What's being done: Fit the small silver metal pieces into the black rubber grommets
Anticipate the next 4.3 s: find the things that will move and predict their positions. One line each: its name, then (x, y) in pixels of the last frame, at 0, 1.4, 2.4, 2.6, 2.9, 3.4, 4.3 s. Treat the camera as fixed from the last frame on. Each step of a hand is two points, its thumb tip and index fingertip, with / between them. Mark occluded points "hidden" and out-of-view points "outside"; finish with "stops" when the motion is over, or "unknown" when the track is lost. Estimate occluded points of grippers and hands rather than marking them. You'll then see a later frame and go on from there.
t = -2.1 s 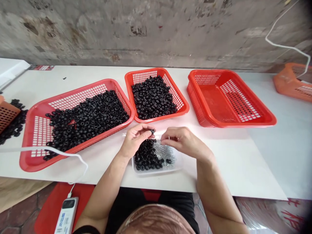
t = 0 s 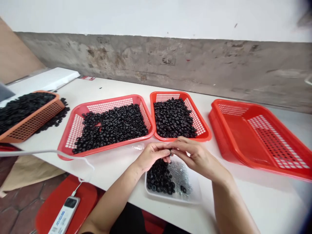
black rubber grommet: (171, 152) (168, 146) (166, 144) (165, 145) (165, 146) (167, 145) hidden
left hand: (174, 152)/(175, 152) (170, 149)/(169, 138) (166, 143)/(169, 144) (165, 143)/(169, 145) (166, 145)/(167, 149) (169, 147)/(170, 153) (165, 140)/(169, 143)
right hand: (173, 150)/(164, 146) (174, 145)/(166, 143) (165, 145)/(163, 139) (164, 146)/(162, 140) (163, 146)/(162, 140) (165, 148)/(164, 142) (191, 131)/(188, 128)

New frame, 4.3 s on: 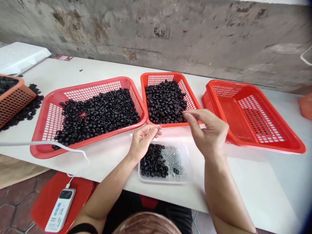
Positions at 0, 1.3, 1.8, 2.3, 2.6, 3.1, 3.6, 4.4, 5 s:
small silver metal piece: hidden hidden hidden hidden (171, 150) (169, 137) (170, 138) (170, 140) (171, 141)
left hand: (158, 127)/(163, 130) (172, 145)/(174, 142) (168, 144)/(170, 140) (168, 144)/(169, 140) (167, 141)/(167, 138) (168, 140)/(167, 139) (168, 142)/(167, 142) (167, 142)/(168, 143) (167, 141)/(169, 134)
right hand: (187, 115)/(183, 112) (169, 146)/(166, 149) (174, 163)/(172, 166) (174, 162)/(174, 165) (173, 151)/(172, 152) (170, 138)/(168, 139) (173, 139)/(168, 139) (172, 141)/(170, 143) (172, 144)/(172, 148)

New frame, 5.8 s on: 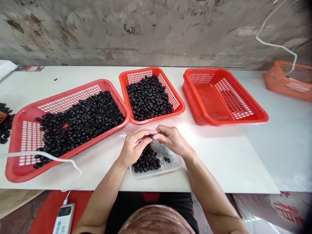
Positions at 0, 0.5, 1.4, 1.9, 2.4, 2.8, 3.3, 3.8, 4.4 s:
black rubber grommet: (151, 136) (148, 135) (147, 135) (146, 136) (147, 136) (146, 138) (152, 118) (159, 104) (159, 106)
left hand: (152, 139)/(158, 133) (148, 135)/(148, 132) (147, 134)/(148, 133) (146, 135)/(146, 133) (148, 136)/(147, 133) (148, 137)/(146, 135) (153, 117)/(153, 117) (159, 104)/(157, 103) (162, 106)/(160, 105)
right hand: (152, 135)/(155, 140) (158, 148)/(157, 152) (158, 150)/(159, 154) (159, 150)/(158, 154) (155, 149)/(154, 152) (158, 148)/(155, 147) (158, 118)/(149, 117) (163, 106)/(154, 102) (162, 105)/(156, 105)

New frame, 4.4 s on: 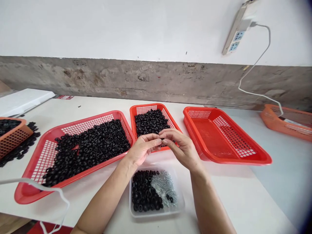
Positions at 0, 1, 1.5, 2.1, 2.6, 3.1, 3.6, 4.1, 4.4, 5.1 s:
black rubber grommet: (162, 140) (166, 135) (164, 136) (163, 136) (161, 136) (162, 137) (164, 139) (164, 140) (166, 139) (166, 143)
left hand: (164, 141)/(163, 139) (162, 139)/(164, 136) (165, 140)/(162, 131) (164, 139)/(161, 131) (161, 137)/(159, 131) (162, 137)/(161, 137) (165, 139)/(166, 140) (166, 139)/(168, 142) (167, 140)/(168, 143) (167, 142)/(169, 140)
right hand: (164, 140)/(160, 139) (170, 134)/(164, 134) (168, 134)/(162, 134) (165, 135)/(159, 133) (161, 143)/(157, 130) (158, 142)/(156, 130) (160, 141)/(158, 132) (161, 140)/(158, 132) (163, 141)/(159, 133) (161, 145)/(156, 135)

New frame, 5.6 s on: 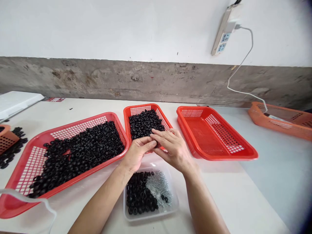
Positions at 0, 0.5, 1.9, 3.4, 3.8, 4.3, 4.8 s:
left hand: (158, 142)/(159, 142) (161, 143)/(158, 141) (158, 143)/(158, 140) (156, 139)/(157, 142) (157, 139)/(156, 144) (151, 133)/(156, 142) (156, 139)/(157, 142)
right hand: (152, 147)/(149, 136) (156, 141)/(154, 139) (161, 139)/(157, 139) (154, 140)/(151, 135) (154, 141)/(149, 136) (151, 141)/(150, 137) (150, 141)/(147, 134)

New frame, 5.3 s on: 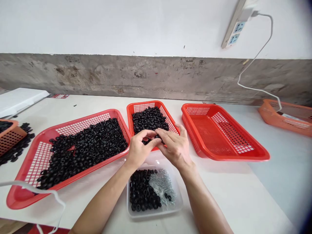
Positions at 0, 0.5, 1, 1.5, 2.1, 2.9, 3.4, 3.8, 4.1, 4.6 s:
left hand: (161, 138)/(159, 134) (157, 138)/(161, 139) (159, 142)/(161, 145) (162, 141)/(164, 141) (159, 136)/(160, 139) (160, 137)/(162, 139) (159, 135)/(162, 136) (160, 135)/(163, 138) (160, 136)/(163, 142) (160, 136)/(165, 137)
right hand: (158, 137)/(152, 131) (153, 141)/(151, 132) (154, 143)/(153, 135) (155, 144)/(151, 135) (157, 143)/(152, 132) (162, 137)/(155, 133) (161, 137)/(153, 132) (156, 138)/(152, 129) stops

